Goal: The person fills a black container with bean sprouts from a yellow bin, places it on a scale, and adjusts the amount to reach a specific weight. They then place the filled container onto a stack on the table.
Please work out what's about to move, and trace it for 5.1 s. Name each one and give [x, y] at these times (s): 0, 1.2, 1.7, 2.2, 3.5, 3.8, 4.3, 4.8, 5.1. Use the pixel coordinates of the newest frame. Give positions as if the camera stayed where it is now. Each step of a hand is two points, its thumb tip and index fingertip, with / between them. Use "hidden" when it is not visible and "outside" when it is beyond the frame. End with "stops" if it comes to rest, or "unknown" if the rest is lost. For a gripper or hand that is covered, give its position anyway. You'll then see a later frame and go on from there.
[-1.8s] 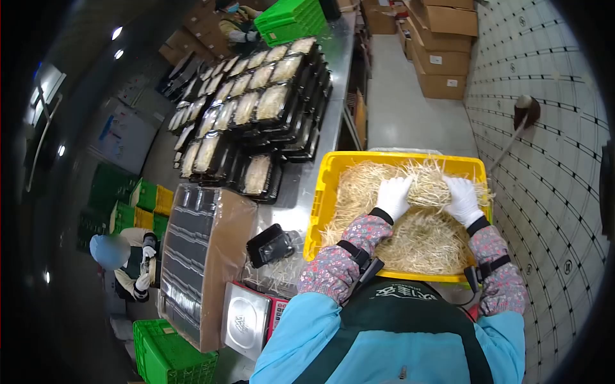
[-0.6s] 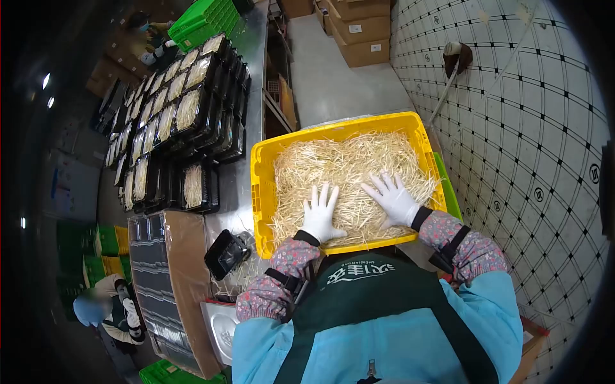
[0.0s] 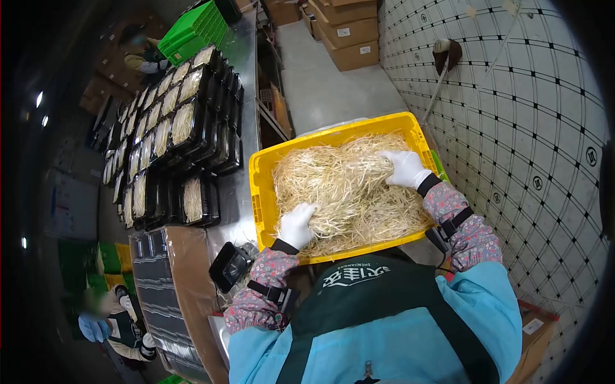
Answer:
black plastic container: [231, 267] [231, 267] [231, 267] [231, 267] [231, 267] [231, 265] [232, 273] [244, 255] [223, 335]
handful of bean sprouts: hidden hidden hidden hidden hidden [367, 192] [358, 177] [259, 253] [213, 360]
left hand: [323, 224]/[321, 206] [345, 215]/[352, 194] [369, 190]/[365, 145] [351, 188]/[357, 181] [202, 272]/[190, 279] [215, 278]/[217, 287] [216, 294]/[215, 292] [255, 262]/[233, 251] [221, 348]/[211, 340]
right hand: [388, 179]/[378, 155] [399, 169]/[396, 150] [394, 199]/[392, 152] [417, 167]/[418, 156] [367, 207]/[362, 170] [371, 211]/[363, 174] [371, 193]/[361, 159] [276, 246]/[261, 236] [228, 337]/[206, 337]

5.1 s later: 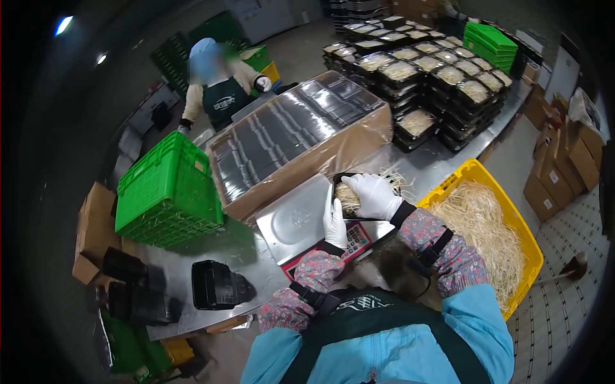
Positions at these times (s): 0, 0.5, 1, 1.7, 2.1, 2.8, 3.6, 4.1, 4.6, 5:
black plastic container: [356, 197] [301, 212] [306, 201] [306, 202] [306, 201] [306, 201] [291, 218] [290, 216] [307, 196] [307, 198]
clear plastic lid: hidden hidden hidden hidden hidden hidden hidden hidden [340, 105] [334, 84]
handful of bean sprouts: [351, 196] [293, 207] [297, 189] [297, 189] [297, 189] [297, 189] [295, 208] [297, 209] [312, 193] [308, 200]
left hand: [337, 199]/[333, 185] [301, 213]/[291, 196] [307, 203]/[299, 192] [262, 207]/[259, 198] [296, 202]/[295, 193] [265, 206]/[259, 195] [295, 220]/[287, 209] [293, 218]/[284, 207] [306, 197]/[296, 188] [243, 203]/[239, 196]
right hand: [357, 203]/[346, 179] [303, 229]/[289, 206] [330, 189]/[329, 188] [368, 188]/[364, 168] [325, 196]/[325, 191] [311, 197]/[306, 191] [316, 151]/[311, 148] [336, 167]/[339, 164] [347, 124]/[342, 116] [346, 83]/[342, 78]

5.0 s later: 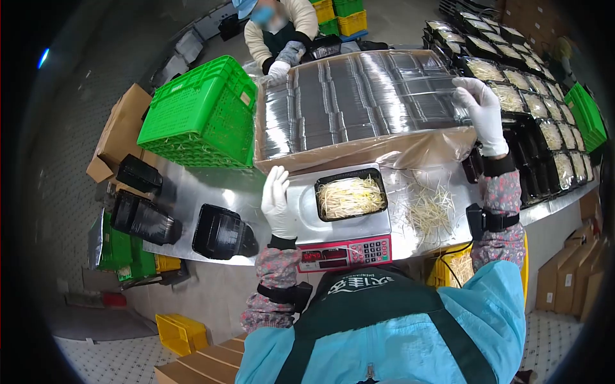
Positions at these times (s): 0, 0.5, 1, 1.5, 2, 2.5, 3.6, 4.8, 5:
black plastic container: [351, 195] [351, 195] [352, 198] [356, 197] [428, 211] [504, 151] stops
black plastic container: [217, 232] [217, 232] [217, 232] [217, 232] [217, 232] [217, 232] [323, 147] [433, 202] [433, 202]
clear plastic lid: [455, 102] [351, 190] [352, 196] [357, 195] [431, 209] [505, 148] stops
handful of bean sprouts: [351, 196] [351, 196] [352, 199] [356, 198] [427, 211] [505, 149] stops
left hand: [274, 182]/[274, 167] [319, 185]/[317, 176] [323, 189]/[322, 184] [331, 219]/[332, 214] [383, 207]/[384, 192] [338, 203]/[337, 189] [325, 172]/[321, 160] [481, 278]/[490, 264] [483, 277]/[491, 265]
right hand: [457, 92]/[454, 82] [376, 175]/[378, 167] [371, 172]/[372, 173] [386, 204]/[395, 202] [450, 204]/[447, 197] [503, 158]/[507, 164] [389, 223]/[388, 220] [483, 317]/[501, 298] [499, 285]/[520, 274]

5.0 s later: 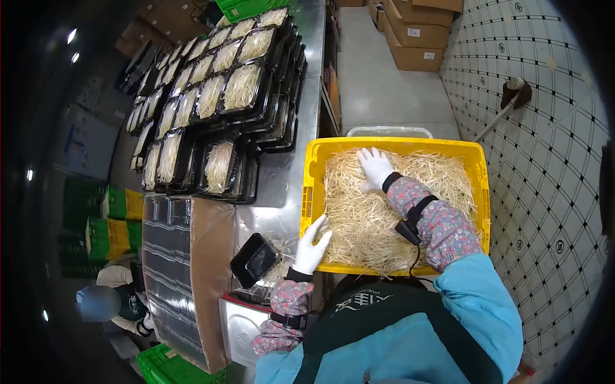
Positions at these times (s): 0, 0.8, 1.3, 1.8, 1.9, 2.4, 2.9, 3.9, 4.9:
left hand: [331, 235]/[323, 218] [313, 236]/[308, 218] [390, 195]/[373, 174] [384, 247]/[382, 204] [385, 240]/[380, 199] [384, 244]/[382, 216] [404, 237]/[425, 224] [391, 242]/[412, 226] [286, 237]/[276, 224]
right hand: [366, 184]/[361, 153] [398, 172]/[392, 148] [403, 207]/[407, 176] [417, 247]/[408, 202] [417, 238]/[409, 194] [417, 232]/[413, 205] [445, 215]/[449, 191] [420, 227]/[425, 183] [415, 232]/[419, 186]

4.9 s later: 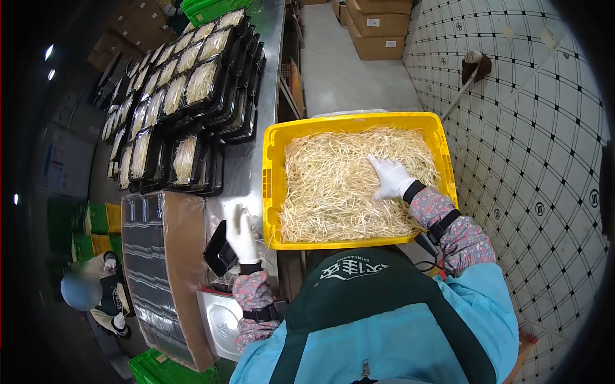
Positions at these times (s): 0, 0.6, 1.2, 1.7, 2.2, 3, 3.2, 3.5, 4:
black plastic container: [220, 250] [226, 244] [232, 251] [211, 287] [217, 333] [211, 329] stops
handful of bean sprouts: [373, 179] [370, 183] [356, 189] [217, 299] [205, 341] [190, 355] stops
left hand: [246, 214]/[236, 203] [214, 261]/[219, 263] [206, 269]/[201, 267] [218, 290]/[199, 284] [214, 339]/[197, 336] [211, 337]/[199, 335] [213, 339]/[199, 336] [205, 359]/[196, 356] [220, 322]/[205, 321]
right hand: [375, 201]/[374, 157] [374, 205]/[369, 163] [369, 202]/[355, 160] [233, 282]/[210, 271] [228, 334]/[210, 333] [204, 310]/[203, 305] [193, 296]/[191, 289] [221, 265]/[206, 256] [211, 303]/[210, 303]

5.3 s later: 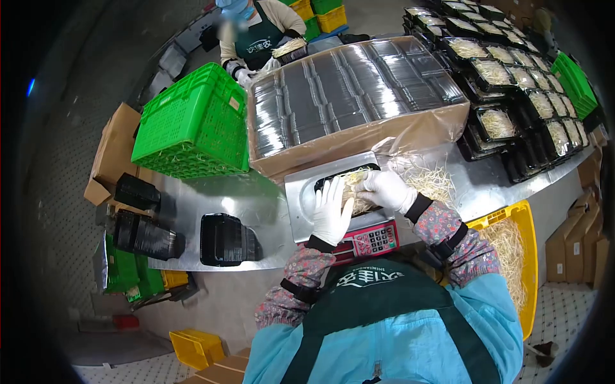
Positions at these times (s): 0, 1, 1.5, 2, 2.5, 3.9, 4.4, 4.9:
clear plastic lid: hidden hidden hidden hidden hidden [437, 128] [264, 198] [265, 201]
left hand: [349, 203]/[340, 180] [329, 186]/[327, 168] [297, 189]/[299, 175] [333, 200]/[331, 186] [320, 202]/[306, 182] [356, 213]/[344, 169] [253, 203]/[249, 192] [259, 207]/[253, 195]
right hand: [361, 196]/[359, 190] [407, 168]/[407, 165] [358, 183]/[353, 165] [339, 204]/[337, 179] [388, 120]/[387, 113] [455, 111]/[453, 98] [366, 187]/[369, 179] [355, 193]/[352, 183]

